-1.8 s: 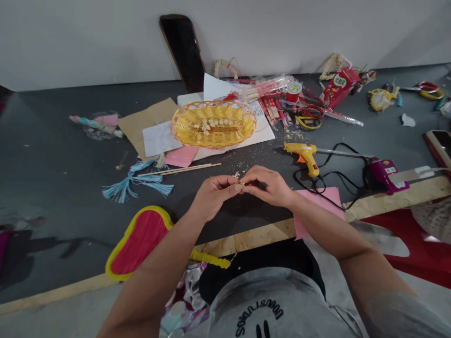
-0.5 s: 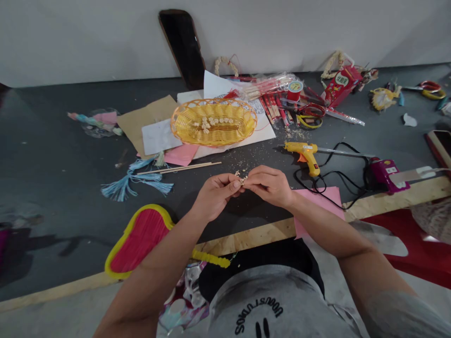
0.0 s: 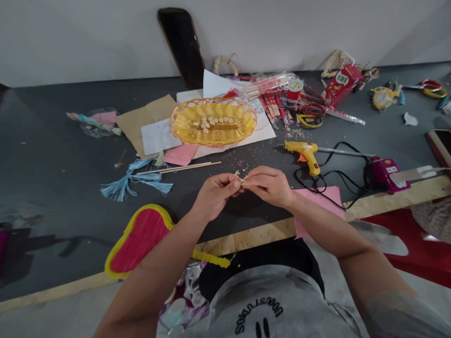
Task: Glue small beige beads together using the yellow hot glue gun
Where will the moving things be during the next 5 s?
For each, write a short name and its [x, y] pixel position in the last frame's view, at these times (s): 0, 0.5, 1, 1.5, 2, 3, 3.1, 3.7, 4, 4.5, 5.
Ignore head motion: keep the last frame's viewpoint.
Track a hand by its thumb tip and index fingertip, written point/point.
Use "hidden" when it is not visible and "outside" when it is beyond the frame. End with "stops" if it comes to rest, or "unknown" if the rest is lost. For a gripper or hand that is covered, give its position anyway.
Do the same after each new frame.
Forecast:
left hand: [243, 183]/[241, 186] [242, 183]/[240, 184] [245, 186]/[242, 189] [244, 186]/[242, 184] [237, 179]/[238, 176] [238, 183]/[237, 182] [241, 184]/[239, 185] [242, 182]/[243, 180] [245, 185]/[244, 184] [242, 182]/[241, 187] [241, 183]/[241, 189]
right hand: [246, 186]/[241, 187] [245, 187]/[245, 186] [244, 193]/[239, 183] [244, 189]/[239, 181] [255, 172]/[274, 179] [241, 192]/[235, 174] [240, 190]/[235, 180] [244, 186]/[240, 175] [243, 188]/[242, 184] stops

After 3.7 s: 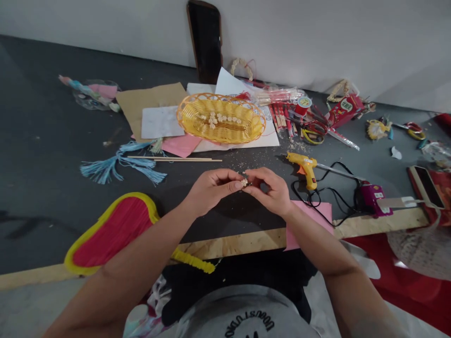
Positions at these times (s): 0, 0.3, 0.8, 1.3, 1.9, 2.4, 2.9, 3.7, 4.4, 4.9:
beige bead cluster: [245, 182] [246, 186] [244, 186] [245, 184] [245, 184] [245, 187] [244, 183] [220, 159] [212, 157] [235, 186]
left hand: [245, 185]/[245, 183] [248, 187]/[245, 186] [245, 184]/[241, 189] [243, 185]/[241, 192] [245, 185]/[242, 189] [245, 185]/[241, 191] [243, 184]/[242, 184] [221, 161]/[220, 160] [217, 160]/[219, 161] [235, 184]/[235, 186]
right hand: [245, 189]/[243, 177] [245, 191]/[244, 186] [241, 191]/[242, 185] [242, 191]/[243, 184] [242, 190]/[241, 184] [241, 191]/[242, 186] [243, 190]/[243, 183] [238, 183]/[240, 181] [244, 176]/[243, 173] [255, 174]/[252, 169]

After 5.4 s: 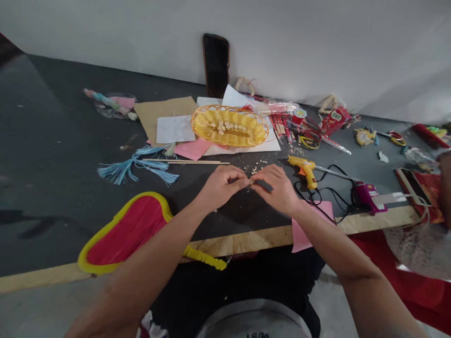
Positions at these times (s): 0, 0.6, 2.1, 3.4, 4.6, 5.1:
yellow hot glue gun: [304, 167] [304, 167] [304, 167] [304, 167] [318, 162] [317, 159]
beige bead cluster: [251, 182] [271, 166] [255, 189] stops
left hand: [250, 179]/[248, 185] [244, 205]/[250, 190] [235, 171]/[235, 172] [236, 167]/[229, 184] [252, 178]/[255, 162] [257, 161]/[255, 164]
right hand: [253, 182]/[252, 182] [271, 170]/[270, 168] [256, 190]/[254, 189] [281, 170]/[274, 168] [327, 174]/[319, 171] [318, 180]/[317, 164]

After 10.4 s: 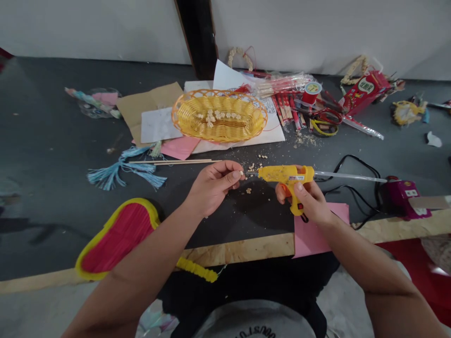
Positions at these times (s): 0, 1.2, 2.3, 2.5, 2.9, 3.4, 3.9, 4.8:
yellow hot glue gun: [290, 177] [309, 153] stops
beige bead cluster: [249, 191] [249, 191] [245, 190] [255, 178] [257, 181] [256, 185] [255, 186] [255, 189]
small beige bead: [242, 173] [239, 174] [237, 169] [240, 173] [251, 182] [253, 184] [252, 186] hidden
left hand: [245, 174]/[241, 173] [243, 175]/[238, 172] [241, 171]/[236, 169] [243, 173]/[239, 171] [248, 182]/[250, 185] [250, 185]/[256, 188] [252, 185]/[250, 182] [256, 190]/[251, 195]
right hand: [296, 183]/[285, 177] [288, 167]/[281, 161] [251, 190]/[244, 193] [255, 181]/[252, 178] [253, 188]/[257, 181] [251, 192]/[253, 186] [252, 193]/[253, 187] [254, 195]/[253, 189]

